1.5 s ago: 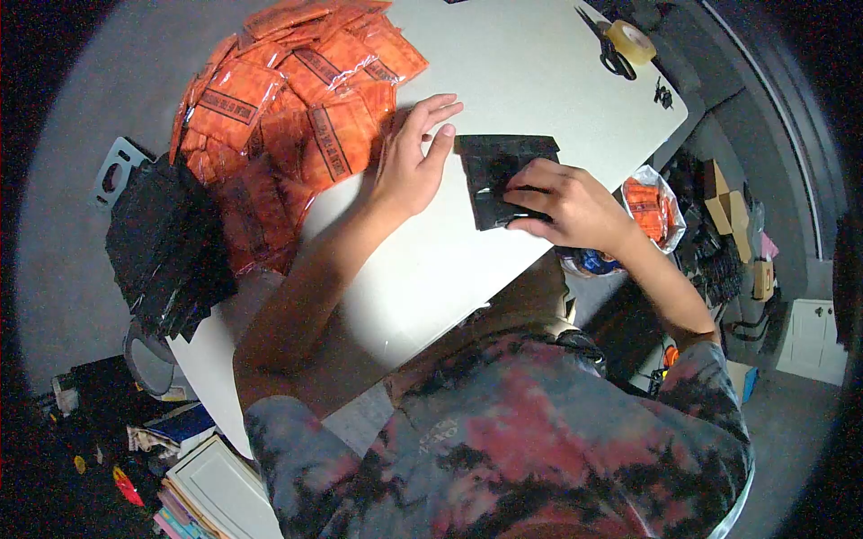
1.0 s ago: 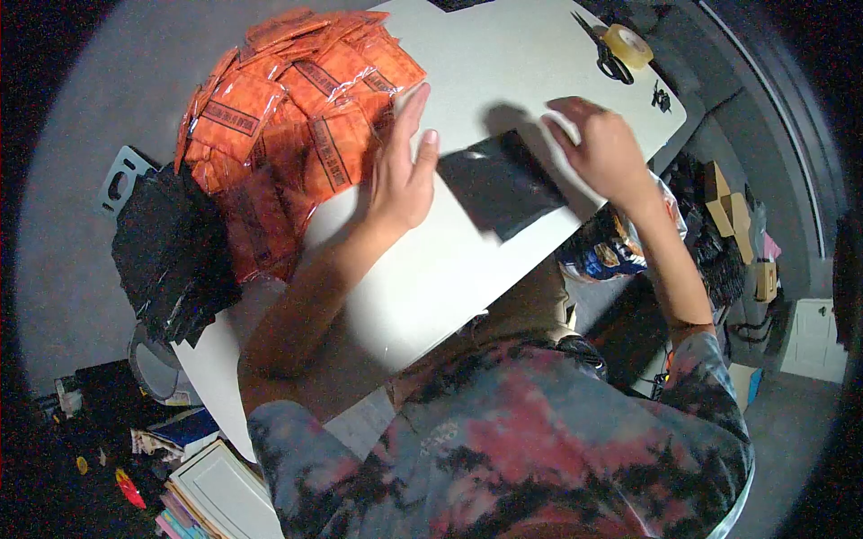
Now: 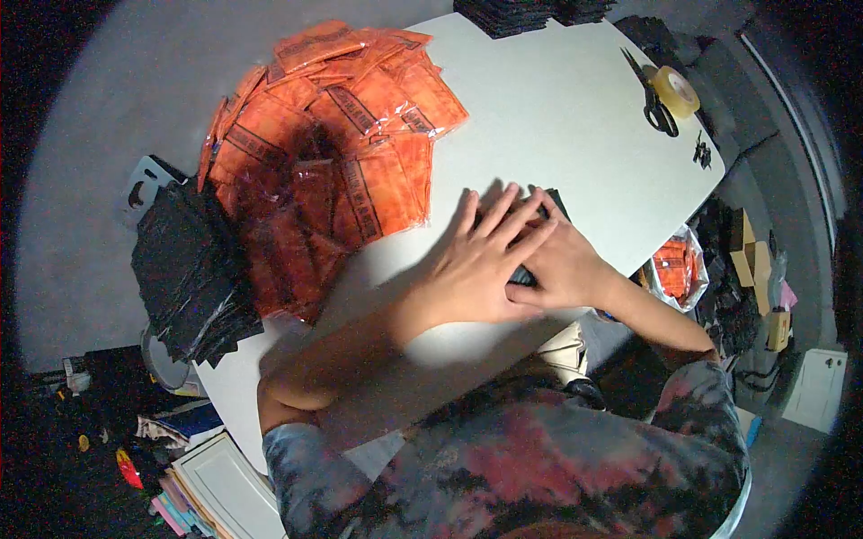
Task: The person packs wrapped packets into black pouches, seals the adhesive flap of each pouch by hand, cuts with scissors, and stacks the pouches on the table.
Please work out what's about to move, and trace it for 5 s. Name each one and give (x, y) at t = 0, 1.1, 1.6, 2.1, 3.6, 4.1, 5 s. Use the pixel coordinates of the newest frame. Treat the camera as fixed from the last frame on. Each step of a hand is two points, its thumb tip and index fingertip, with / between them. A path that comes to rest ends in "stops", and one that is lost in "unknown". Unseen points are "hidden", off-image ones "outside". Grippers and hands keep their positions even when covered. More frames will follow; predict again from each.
black plastic pouch: (531, 243) (546, 225) (619, 268) outside hidden hidden hidden
orange wrapped packet: hidden hidden hidden hidden (312, 50) (529, 145) (532, 186)
left hand: (531, 303)/(552, 218) (510, 242)/(485, 181) unknown
right hand: (506, 293)/(489, 225) (562, 302)/(557, 245) (664, 305)/(647, 275) outside (333, 66)/(332, 48) (544, 158)/(549, 143) (531, 169)/(516, 127)

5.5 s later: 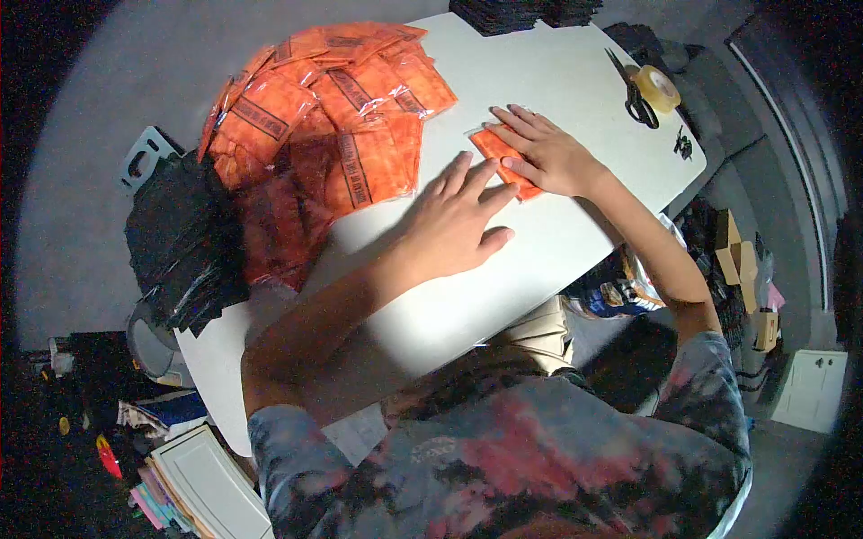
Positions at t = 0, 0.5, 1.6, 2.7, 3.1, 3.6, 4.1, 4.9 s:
orange wrapped packet: (512, 159) (526, 158) (532, 219) (529, 215) (533, 214) (537, 203) (526, 201) (446, 66)
left hand: (507, 233)/(510, 186) (504, 230)/(480, 164) (505, 223)/(507, 167) (497, 254)/(514, 217) (513, 239)/(513, 215) (512, 192)/(502, 165) (518, 193)/(513, 169) (179, 187)/(146, 201)
right hand: (504, 163)/(494, 123) (499, 183)/(487, 137) (526, 210)/(544, 152) (540, 283)/(544, 230) (559, 252)/(556, 225) (570, 215)/(563, 209) (562, 202)/(557, 207) (485, 73)/(486, 65)

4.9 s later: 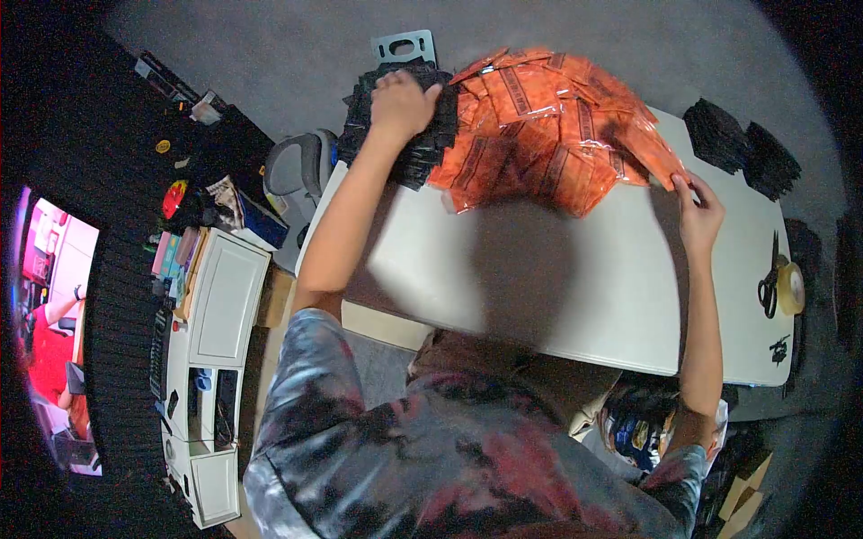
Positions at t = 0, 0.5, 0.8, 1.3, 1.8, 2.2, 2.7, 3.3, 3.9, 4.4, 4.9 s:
orange wrapped packet: (655, 154) (655, 169) (667, 166) (675, 172) (686, 172) (686, 173) (686, 174) (679, 195) (679, 195) (688, 195) (705, 197)
black plastic pouch: (399, 108) (418, 96) (607, 257) (644, 324) (636, 277) (632, 273) (638, 275) (639, 273) stops
left hand: (434, 85)/(401, 73) (422, 103)/(416, 83) (545, 275)/(586, 256) (617, 323)/(656, 303) (636, 268)/(654, 234) (650, 306)/(671, 266) (660, 300)/(683, 285) (651, 301)/(677, 278) (651, 326)/(687, 291) (663, 310)/(685, 291) (674, 272)/(678, 267)
right hand: (677, 177)/(681, 173) (682, 190)/(684, 186) (691, 188)/(694, 185) (701, 185)/(700, 184) (709, 186)/(709, 187) (711, 188)/(712, 188) (711, 187)/(711, 188) (696, 202)/(698, 214) (697, 202)/(699, 215) (709, 200)/(712, 200) (725, 208)/(725, 207)

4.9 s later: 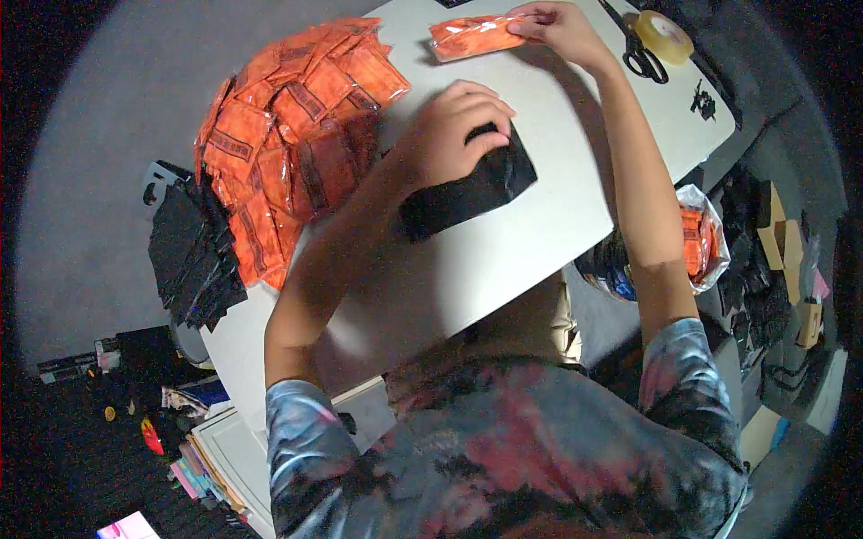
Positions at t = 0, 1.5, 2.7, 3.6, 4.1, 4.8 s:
orange wrapped packet: (477, 36) (489, 86) hidden hidden hidden hidden
black plastic pouch: (461, 178) (437, 162) (437, 109) (451, 48) (421, 79) (495, 149)
left hand: (502, 147)/(501, 137) (461, 77)/(464, 70) (438, 63)/(416, 28) (223, 7)/outside (271, 7)/outside (522, 134)/(507, 80)
right hand: (509, 25)/(509, 25) (486, 90)/(460, 76) (448, 64)/(440, 48) (443, 8)/(457, 4) (428, 30)/(437, 30) (443, 132)/(446, 97)

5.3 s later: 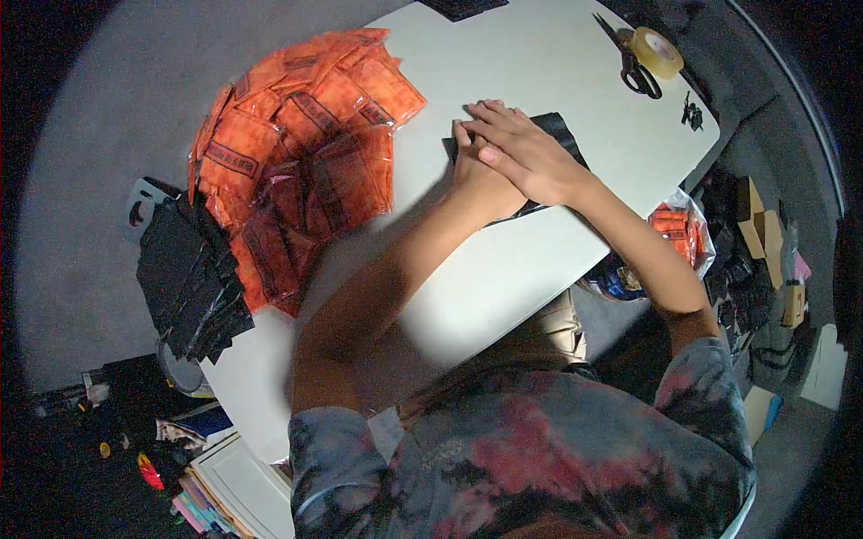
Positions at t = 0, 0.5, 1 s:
right hand: (479, 155)/(470, 122) (486, 155)/(478, 126) (562, 496)/(550, 510)

